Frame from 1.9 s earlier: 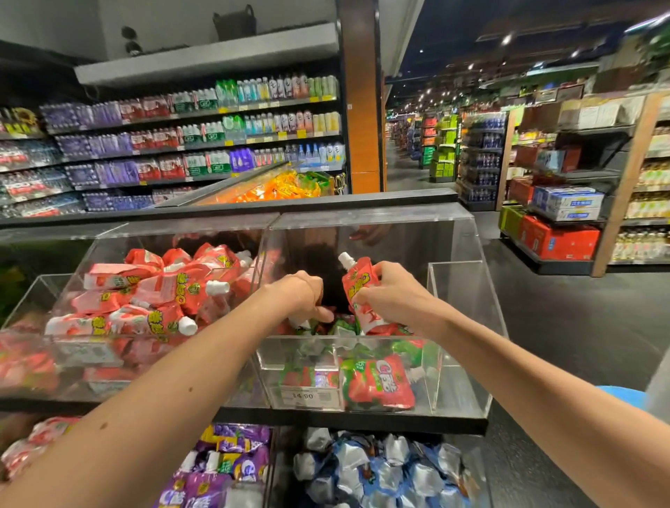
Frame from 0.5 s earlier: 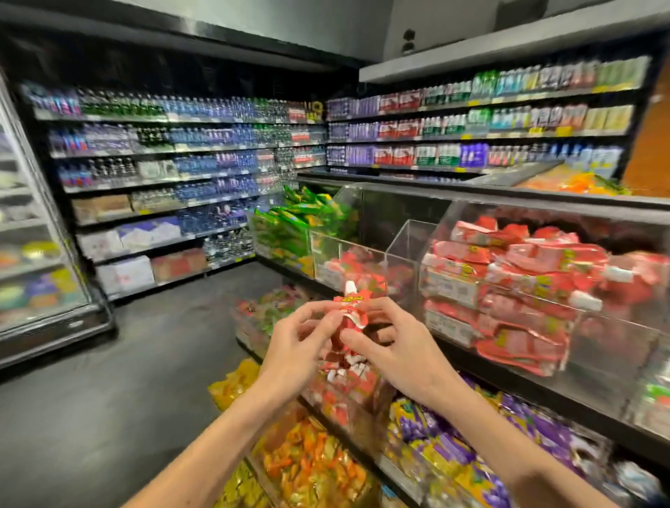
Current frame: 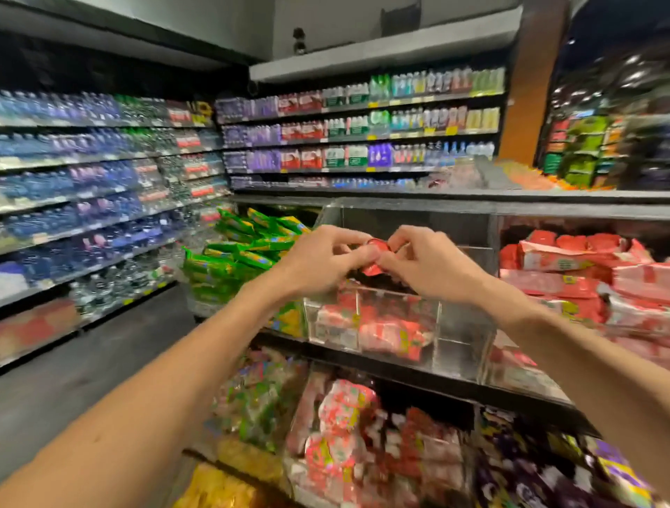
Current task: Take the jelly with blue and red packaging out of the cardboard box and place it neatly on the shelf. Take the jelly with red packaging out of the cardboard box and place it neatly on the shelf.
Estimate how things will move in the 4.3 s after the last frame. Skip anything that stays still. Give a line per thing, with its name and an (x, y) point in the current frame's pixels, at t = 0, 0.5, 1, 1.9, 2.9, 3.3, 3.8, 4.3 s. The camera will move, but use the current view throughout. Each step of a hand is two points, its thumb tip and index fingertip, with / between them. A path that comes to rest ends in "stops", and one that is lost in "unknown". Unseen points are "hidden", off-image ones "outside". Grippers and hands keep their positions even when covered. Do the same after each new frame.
red jelly pouch: (375, 257) (371, 282) (370, 297) hidden hidden hidden hidden hidden
left hand: (381, 250)/(381, 248) (366, 287)/(370, 276) (368, 295)/(374, 286) unknown
right hand: (370, 253)/(386, 259) (382, 285)/(387, 293) (375, 294)/(385, 292) unknown

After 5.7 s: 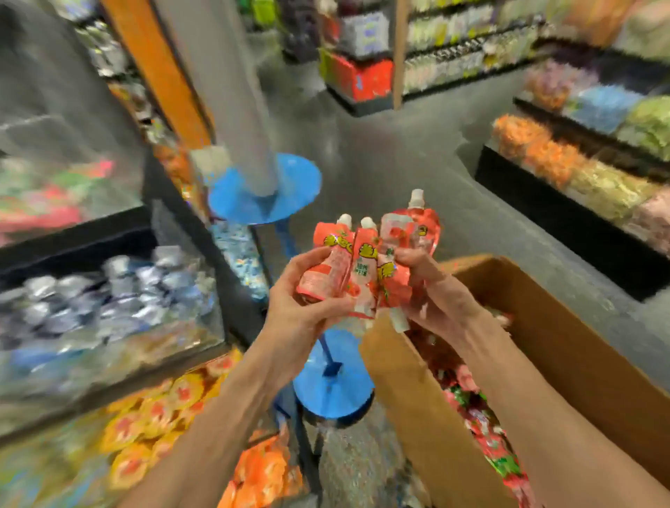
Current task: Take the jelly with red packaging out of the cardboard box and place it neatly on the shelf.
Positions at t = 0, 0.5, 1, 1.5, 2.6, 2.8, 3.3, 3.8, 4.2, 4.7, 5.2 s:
red jelly pouch: (328, 262) outside hidden hidden outside outside outside stops
red and white jelly pouch: (364, 270) hidden hidden hidden outside outside outside outside outside outside outside
red jelly pouch: (396, 235) outside hidden outside outside outside outside outside outside outside outside
bunch of red jelly pouches: (410, 251) outside hidden hidden outside outside outside outside outside outside outside
left hand: (360, 314)/(340, 257) outside unknown
right hand: (386, 255)/(370, 248) outside unknown

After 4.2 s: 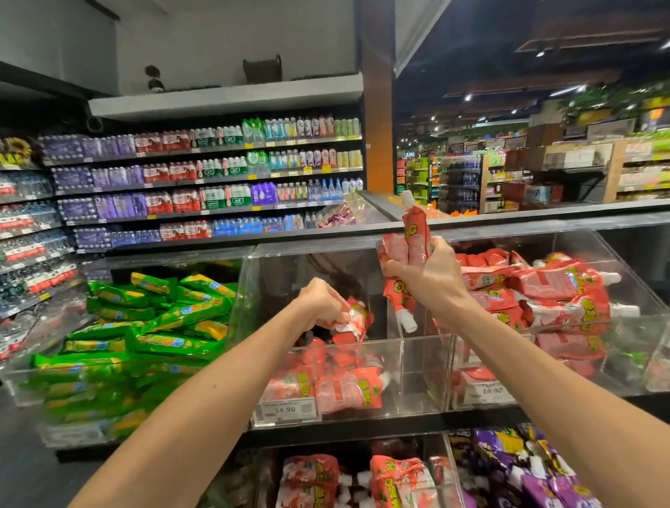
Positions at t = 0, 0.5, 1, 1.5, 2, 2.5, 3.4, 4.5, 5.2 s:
red and white jelly pouch: (351, 323) (372, 350) stops
red jelly pouch: (394, 252) (400, 255) (382, 263) (324, 276) (309, 314) (321, 307) (322, 311) (293, 289) (294, 332)
bunch of red jelly pouches: (408, 262) (417, 262) (400, 268) (346, 277) (327, 269) (367, 304) (395, 321) (397, 327) (397, 327)
left hand: (350, 320)/(350, 313) (368, 336)/(363, 331) (354, 297)/(361, 270) (334, 306)/(340, 271) (293, 310)/(316, 281) (321, 311)/(328, 279) (320, 315)/(326, 284) (293, 296)/(283, 267) (284, 342)/(287, 317)
right hand: (383, 264)/(408, 250) (389, 267)/(412, 250) (375, 276)/(391, 258) (324, 282)/(327, 282) (336, 275)/(350, 254) (381, 310)/(373, 296) (383, 316)/(394, 311) (317, 302)/(309, 283) (299, 330)/(304, 333)

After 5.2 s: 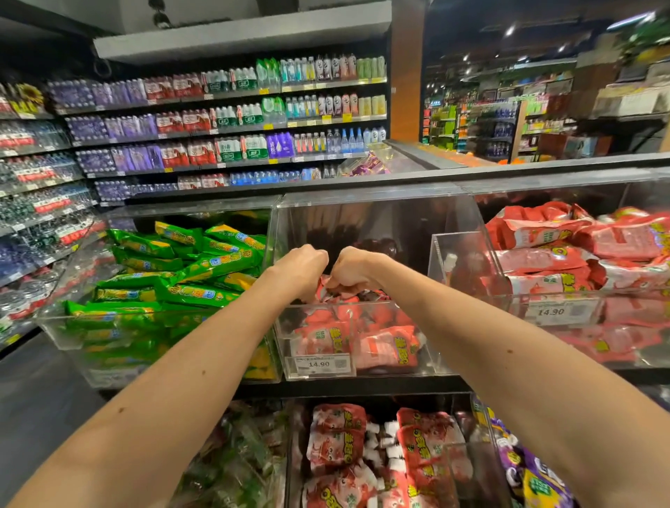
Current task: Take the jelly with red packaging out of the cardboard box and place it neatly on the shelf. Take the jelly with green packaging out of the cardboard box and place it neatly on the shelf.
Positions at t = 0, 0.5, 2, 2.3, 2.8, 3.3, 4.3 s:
left hand: (314, 298)/(317, 272) (326, 258)/(331, 256) outside outside outside outside outside
right hand: (330, 286)/(334, 289) (330, 248)/(329, 256) unknown

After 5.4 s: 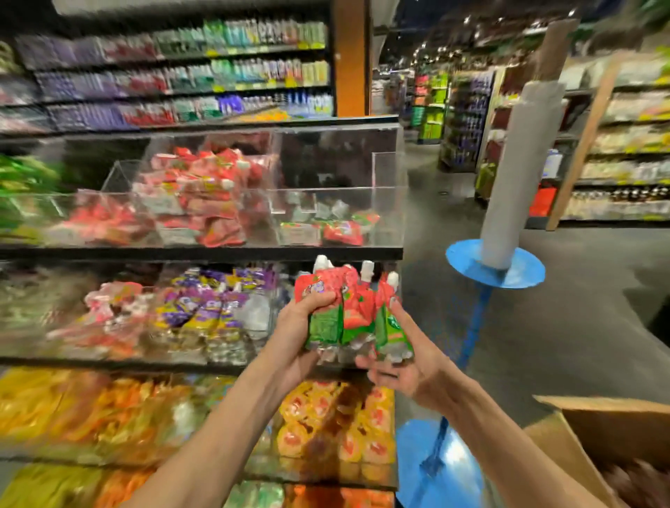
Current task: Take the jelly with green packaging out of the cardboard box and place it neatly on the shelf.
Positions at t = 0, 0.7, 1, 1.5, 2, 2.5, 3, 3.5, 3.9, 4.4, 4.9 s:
red and green jelly pouch: (321, 306) (295, 210) (296, 153) (323, 138) (317, 175) (324, 197) (327, 192) stops
red and green jelly pouch: (357, 309) (303, 209) (308, 149) (341, 138) (348, 143) (350, 142) (341, 149) (347, 170) (367, 190) (386, 195) (388, 195)
red and green jelly pouch: (390, 323) (339, 213) (341, 154) (354, 129) (364, 133) (366, 133) (358, 137) (362, 133) (374, 123) (377, 133) (374, 131)
red and green jelly pouch: hidden hidden hidden hidden hidden hidden hidden (347, 120) (361, 108) (366, 118) (363, 119)
left hand: (341, 300)/(345, 295) (308, 208)/(312, 199) (300, 135)/(282, 134) (336, 133)/(327, 125) (322, 175)/(325, 169) (327, 202)/(327, 188) (349, 166)/(352, 136) (352, 177)/(353, 178) (375, 195)/(368, 194) (363, 210)/(380, 207) (348, 137)/(353, 123)
right hand: (387, 306)/(366, 323) (331, 196)/(308, 205) (329, 140)/(314, 151) (343, 107)/(336, 133) (351, 115)/(357, 134) (353, 119)/(359, 137) (346, 121)/(345, 146) (348, 128)/(357, 131) (362, 114)/(368, 119) (363, 125)/(370, 130) (359, 122)/(368, 128)

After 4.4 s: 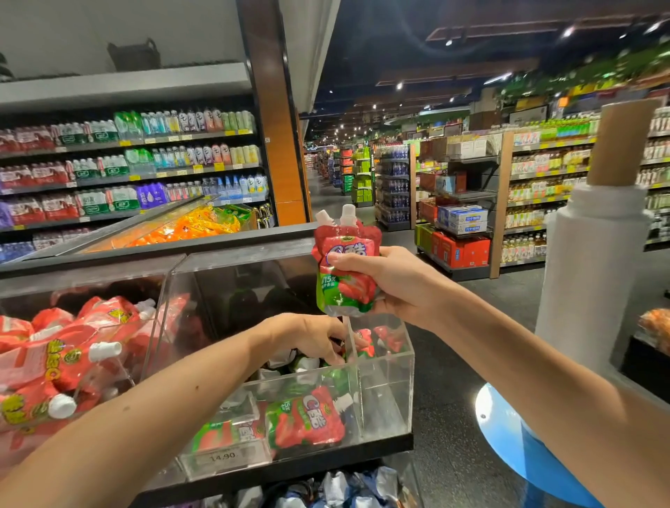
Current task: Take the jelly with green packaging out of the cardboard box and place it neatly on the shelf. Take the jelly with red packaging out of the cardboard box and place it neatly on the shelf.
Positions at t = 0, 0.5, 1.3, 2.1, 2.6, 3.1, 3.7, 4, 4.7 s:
red and green jelly pouch: (348, 268) (341, 264) (348, 258) (325, 273) (299, 349) (298, 352) hidden hidden hidden
red and green jelly pouch: (326, 246) (321, 248) (319, 333) (323, 348) hidden hidden hidden hidden hidden
left hand: (335, 363)/(358, 348) (299, 274)/(303, 251) (310, 335)/(312, 329) (298, 355)/(306, 351) (279, 343)/(279, 337) (293, 341)/(292, 341) (257, 327)/(259, 332) outside outside
right hand: (325, 261)/(334, 261) (316, 257)/(331, 258) (345, 253)/(348, 262) (316, 266)/(336, 256) (273, 334)/(290, 317) (305, 343)/(303, 348) (274, 343)/(271, 330) outside outside

